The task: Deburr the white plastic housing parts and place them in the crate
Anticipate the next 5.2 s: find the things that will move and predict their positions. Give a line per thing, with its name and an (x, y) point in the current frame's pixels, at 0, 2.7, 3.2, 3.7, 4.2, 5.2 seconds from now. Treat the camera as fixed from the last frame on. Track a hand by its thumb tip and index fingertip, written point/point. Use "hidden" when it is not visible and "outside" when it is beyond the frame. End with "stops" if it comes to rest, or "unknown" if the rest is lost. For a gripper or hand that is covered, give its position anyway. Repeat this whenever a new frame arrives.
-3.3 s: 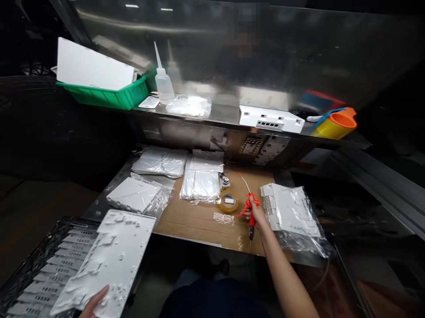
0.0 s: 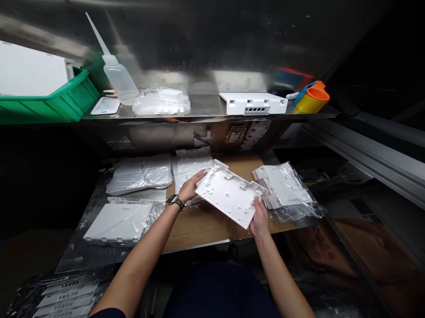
white plastic housing: hidden outside (421, 182) (257, 214) (253, 212) (190, 231)
left hand: (204, 185)/(206, 174) (306, 210)/(296, 185) (280, 198)/(255, 169) (227, 231)/(194, 200) (231, 235)/(197, 205) (162, 247)/(160, 231)
right hand: (254, 196)/(249, 192) outside outside (297, 203)/(294, 192) (278, 198)/(275, 187) (227, 189)/(225, 185)

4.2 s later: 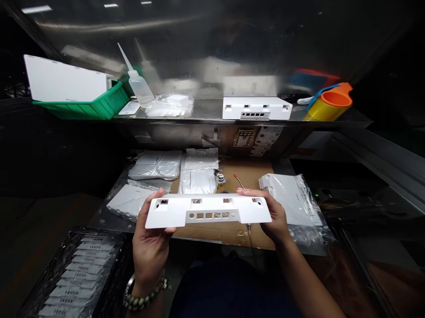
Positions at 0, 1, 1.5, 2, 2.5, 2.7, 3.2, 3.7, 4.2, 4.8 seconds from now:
white plastic housing: (209, 210) (169, 218) (166, 217) (169, 217) (174, 216) (174, 213) (174, 212) (173, 211) (171, 212) (194, 219)
small white wiping pad: hidden (224, 196) (232, 182) (221, 192) (203, 209) (213, 199) (183, 227) (181, 224) (172, 235) (248, 195)
left hand: (172, 222)/(158, 193) (142, 224)/(146, 212) (131, 231)/(139, 208) unknown
right hand: (247, 205)/(245, 193) (221, 191)/(220, 187) (230, 184)/(228, 178) (220, 193)/(219, 186) (208, 207)/(207, 204) (214, 204)/(212, 198) (188, 225)/(187, 221) (182, 231)/(180, 229) (177, 241)/(174, 241) (248, 189)/(245, 187)

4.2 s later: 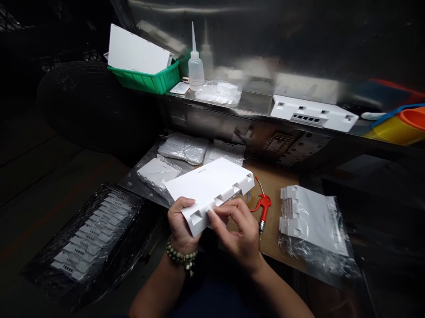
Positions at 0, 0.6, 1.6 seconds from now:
white plastic housing: (209, 190) (229, 203) hidden
small white wiping pad: (212, 209) (286, 197) (255, 199)
left hand: (194, 199)/(196, 184) (161, 210)/(199, 194) unknown
right hand: (215, 216)/(214, 214) (291, 191)/(283, 189) (255, 199)/(255, 199)

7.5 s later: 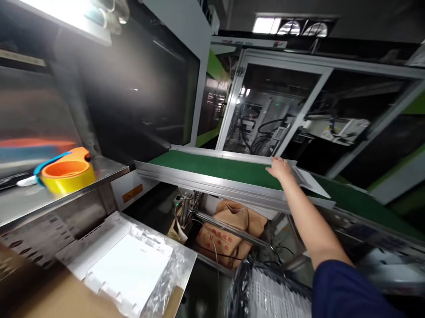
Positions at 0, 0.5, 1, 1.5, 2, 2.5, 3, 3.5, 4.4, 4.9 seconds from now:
white plastic housing: (302, 178) (299, 174) (145, 222) hidden hidden hidden hidden hidden hidden hidden
right hand: (266, 165)/(267, 160) (298, 170)/(300, 169) (213, 215)/(203, 202) unknown

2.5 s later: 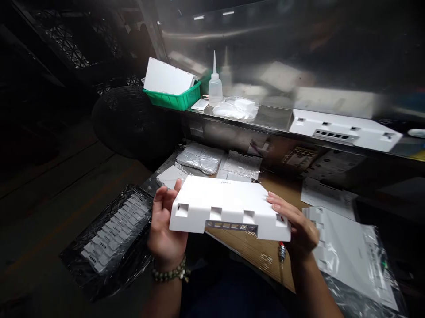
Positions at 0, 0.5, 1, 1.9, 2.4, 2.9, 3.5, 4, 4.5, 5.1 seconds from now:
white plastic housing: (228, 208) (234, 197) (231, 197) (232, 204) (235, 208) (213, 200) (224, 198) (226, 201) (223, 202) (229, 204)
small white wiping pad: hidden hidden hidden hidden hidden (255, 210) (237, 204) (241, 204) (237, 206) (290, 188)
left hand: (170, 205)/(167, 185) (174, 185)/(205, 176) (169, 190)/(203, 180) (209, 204)/(212, 200) (215, 213)/(218, 203) (205, 213)/(208, 206) (218, 213)/(228, 205) (220, 217)/(229, 211) (215, 218)/(224, 212) (215, 216)/(220, 210)
right hand: (278, 220)/(276, 208) (293, 215)/(288, 202) (289, 228)/(279, 212) (276, 211)/(273, 200) (276, 212)/(272, 206) (255, 213)/(252, 210) (238, 205)/(236, 200) (241, 207)/(237, 206) (238, 208)/(233, 207) (292, 183)/(285, 184)

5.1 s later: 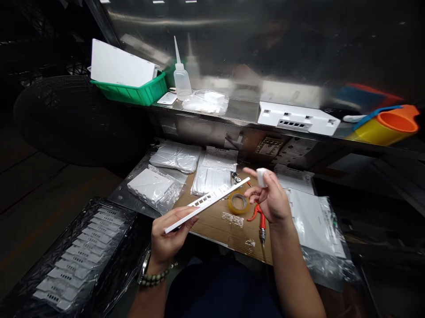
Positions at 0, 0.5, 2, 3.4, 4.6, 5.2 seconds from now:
white plastic housing: (207, 202) (223, 196) (208, 187) (185, 185) (200, 197) (192, 190)
small white wiping pad: (262, 177) (280, 196) (229, 215) (206, 215) (204, 195) (217, 189)
left hand: (194, 217)/(198, 211) (181, 187)/(201, 189) (189, 189)/(194, 175) (190, 195)/(154, 175) (206, 220)/(190, 193) (199, 217)/(192, 192)
right hand: (263, 173)/(258, 174) (286, 189)/(272, 188) (233, 216)/(231, 212) (211, 219)/(207, 215) (208, 199)/(205, 196) (216, 192)/(214, 191)

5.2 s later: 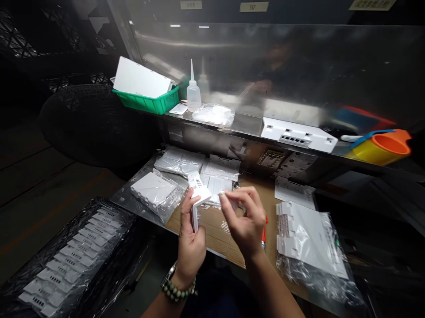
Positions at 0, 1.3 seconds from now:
small white wiping pad: (222, 194) (239, 187)
left hand: (202, 221)/(198, 196) (199, 218)/(190, 191)
right hand: (221, 197)/(219, 196) (241, 189)/(238, 190)

